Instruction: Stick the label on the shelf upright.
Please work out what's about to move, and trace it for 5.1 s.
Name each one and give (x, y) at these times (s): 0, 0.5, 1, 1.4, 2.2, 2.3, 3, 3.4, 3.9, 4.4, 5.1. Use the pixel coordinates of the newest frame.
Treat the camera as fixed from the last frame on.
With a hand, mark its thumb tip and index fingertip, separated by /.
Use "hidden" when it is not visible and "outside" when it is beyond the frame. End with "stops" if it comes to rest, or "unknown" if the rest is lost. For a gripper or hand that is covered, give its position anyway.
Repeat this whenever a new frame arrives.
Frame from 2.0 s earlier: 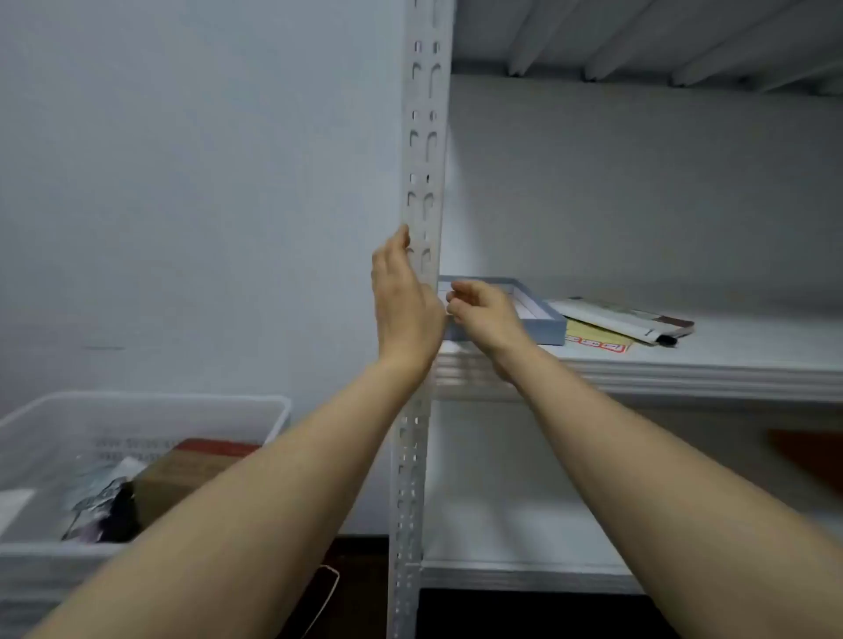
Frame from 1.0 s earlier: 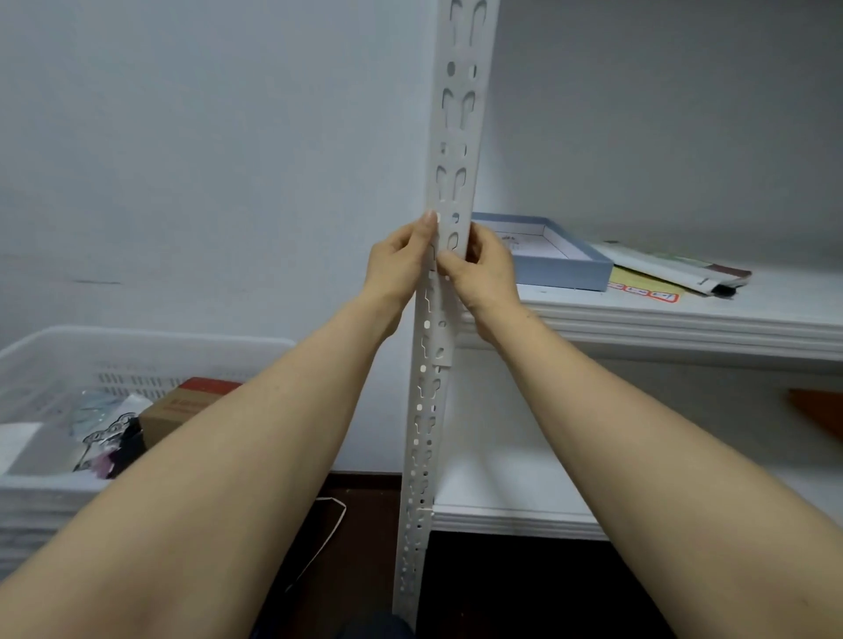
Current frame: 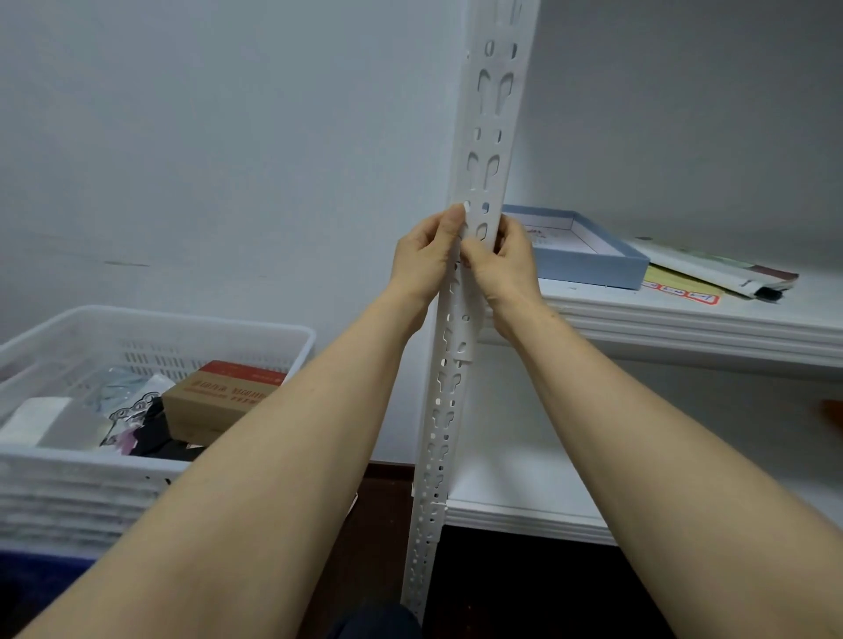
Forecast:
left hand: (460, 208)/(472, 219) (460, 207)/(471, 218) (460, 207)/(473, 219) (461, 206)/(474, 219) (461, 207)/(474, 221) (460, 207)/(475, 222) (461, 206)/(476, 220) (460, 206)/(474, 220) (476, 259)/(485, 223) (437, 231)/(468, 238) (436, 230)/(446, 231)
right hand: (458, 232)/(471, 220) (458, 226)/(471, 220) (459, 238)/(472, 222) (461, 246)/(472, 224) (462, 249)/(472, 223) (459, 249)/(472, 225) (464, 233)/(472, 223) (469, 243)/(474, 224) (499, 247)/(468, 240) (477, 250)/(480, 250) (483, 226)/(475, 242)

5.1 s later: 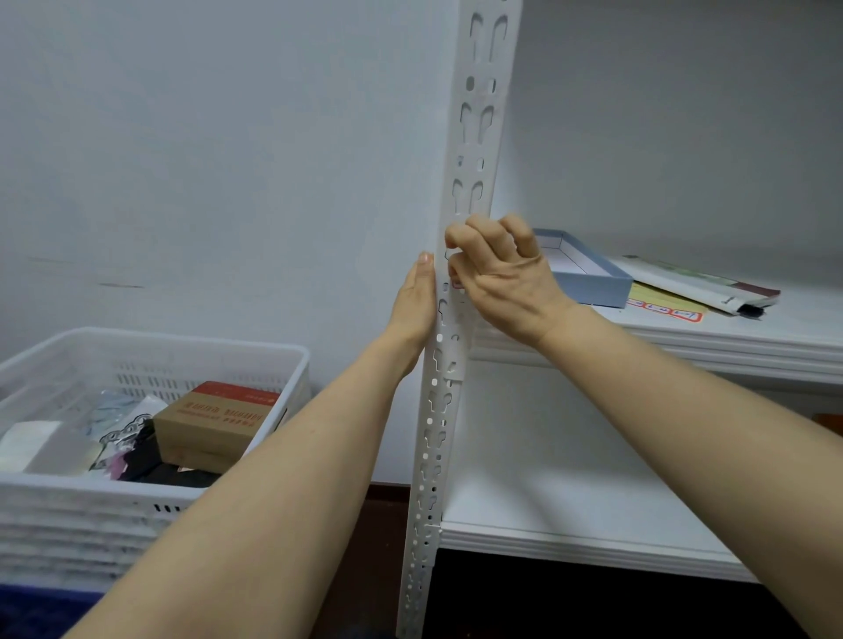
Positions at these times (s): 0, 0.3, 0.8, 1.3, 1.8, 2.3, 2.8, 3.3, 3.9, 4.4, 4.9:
tiny red and white label scrap: hidden hidden hidden hidden (496, 243) (520, 243) (497, 260) (502, 264) (506, 272) (498, 254) (516, 259)
left hand: (424, 252)/(435, 252) (426, 254)/(433, 251) (424, 255)/(431, 252) (425, 253)/(440, 255) (404, 264)/(407, 250) (509, 246)/(491, 233) (480, 258)/(483, 243) (497, 269)/(500, 255) (493, 271)/(494, 272) (491, 253)/(492, 264) (513, 260)/(509, 251)
right hand: (469, 249)/(462, 264) (473, 255)/(463, 273) (468, 262)/(467, 270) (473, 271)/(472, 275) (508, 231)/(504, 241) (510, 245)/(506, 255) (503, 256)/(495, 258) (499, 267)/(498, 267) (505, 276)/(500, 276) (501, 253)/(500, 249) (509, 269)/(513, 271)

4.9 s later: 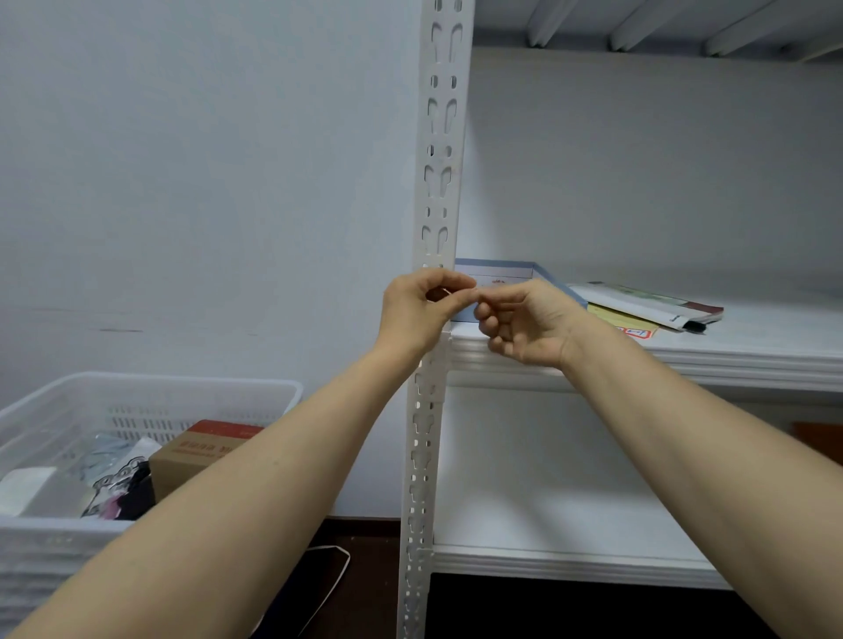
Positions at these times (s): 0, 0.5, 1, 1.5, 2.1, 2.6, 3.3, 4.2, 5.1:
left hand: (476, 292)/(472, 284) (475, 288)/(480, 282) (481, 288)/(481, 291) (487, 273)/(494, 285) (506, 268)/(509, 272) (503, 266)/(508, 273) (412, 253)/(419, 230) (430, 261)/(453, 300) (424, 262)/(454, 299)
right hand: (473, 300)/(476, 301) (489, 295)/(482, 300) (484, 300)/(482, 278) (517, 257)/(512, 275) (525, 278)/(526, 283) (532, 286)/(522, 266) (468, 302)/(463, 290) (440, 316)/(428, 298) (433, 296)/(429, 300)

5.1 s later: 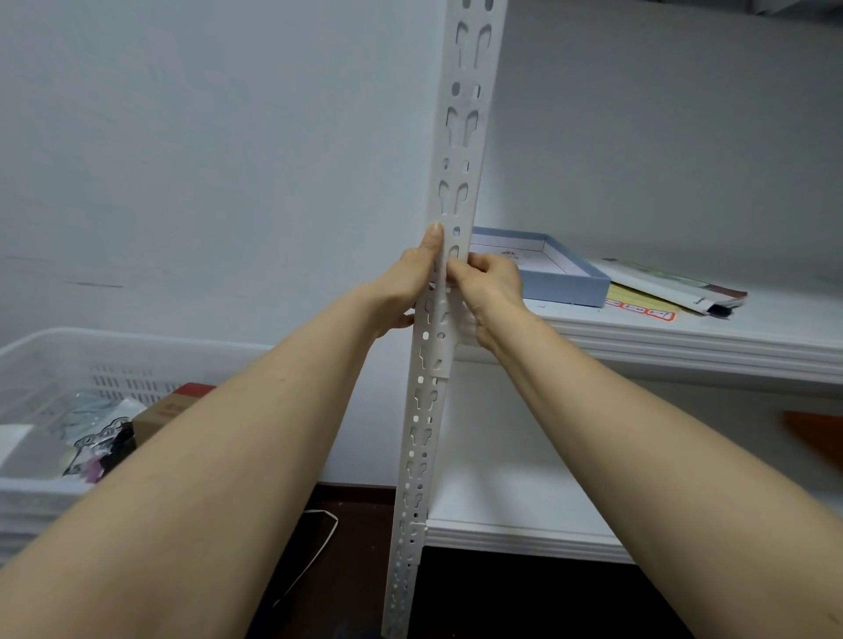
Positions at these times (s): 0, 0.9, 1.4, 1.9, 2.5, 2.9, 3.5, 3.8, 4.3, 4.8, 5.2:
left hand: (438, 223)/(469, 268) (440, 224)/(471, 267) (449, 269)/(457, 275) (457, 274)/(434, 261) (451, 274)/(434, 260) (452, 272)/(434, 259) (450, 272)/(434, 259) (451, 271)/(437, 258) stops
right hand: (445, 262)/(440, 267) (447, 260)/(444, 269) (489, 295)/(449, 266) (483, 296)/(447, 270) (469, 296)/(441, 272) (472, 296)/(446, 273) (465, 289)/(448, 268) stops

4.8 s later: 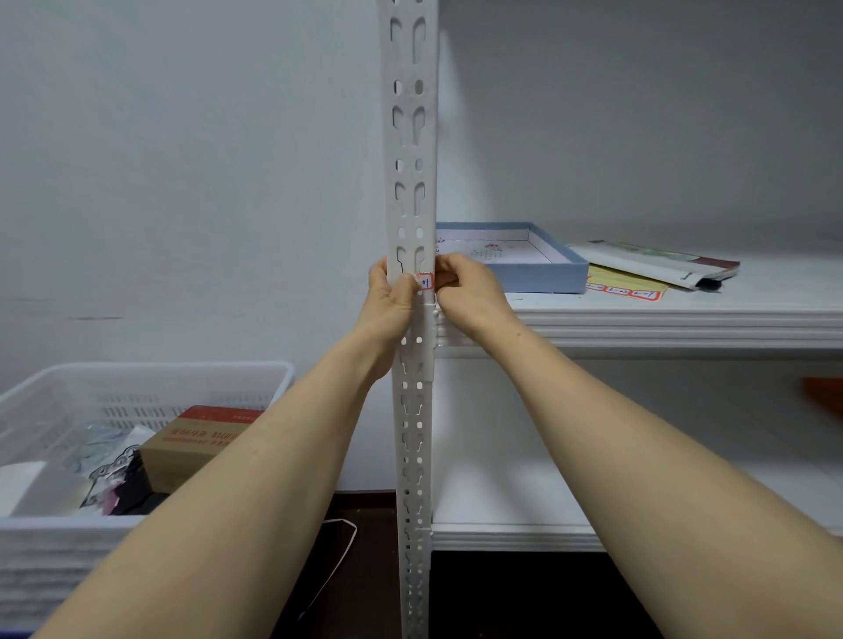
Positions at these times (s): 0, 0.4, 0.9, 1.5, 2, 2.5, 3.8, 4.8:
left hand: (413, 280)/(409, 263) (416, 276)/(412, 261) (413, 284)/(410, 259) (416, 282)/(412, 261) (401, 256)/(416, 261) (400, 256)/(415, 262) (393, 260)/(402, 257) (461, 280)/(451, 258)
right hand: (434, 294)/(419, 271) (435, 293)/(419, 272) (431, 295)/(419, 272) (431, 296)/(417, 272) (424, 279)/(435, 258) (428, 250)/(434, 275) (467, 273)/(467, 279) (462, 270)/(453, 276)

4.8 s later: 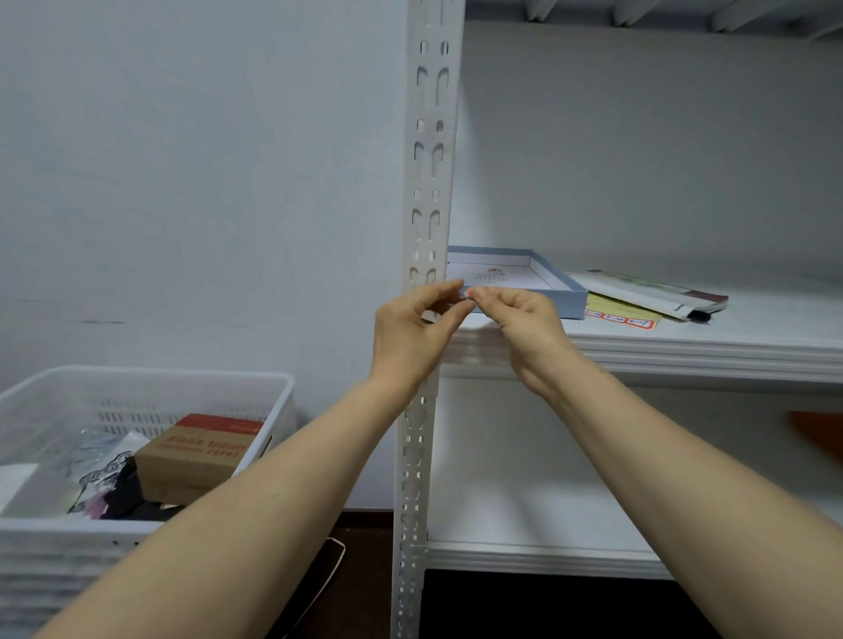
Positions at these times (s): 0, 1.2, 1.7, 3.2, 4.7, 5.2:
left hand: (470, 301)/(461, 281) (455, 288)/(459, 297) (379, 275)/(380, 298) (392, 263)/(396, 312) (513, 218)/(532, 262) (500, 225)/(503, 252)
right hand: (470, 292)/(463, 297) (459, 307)/(459, 309) (439, 311)/(451, 311) (448, 304)/(457, 311) (553, 223)/(563, 259) (522, 271)/(518, 266)

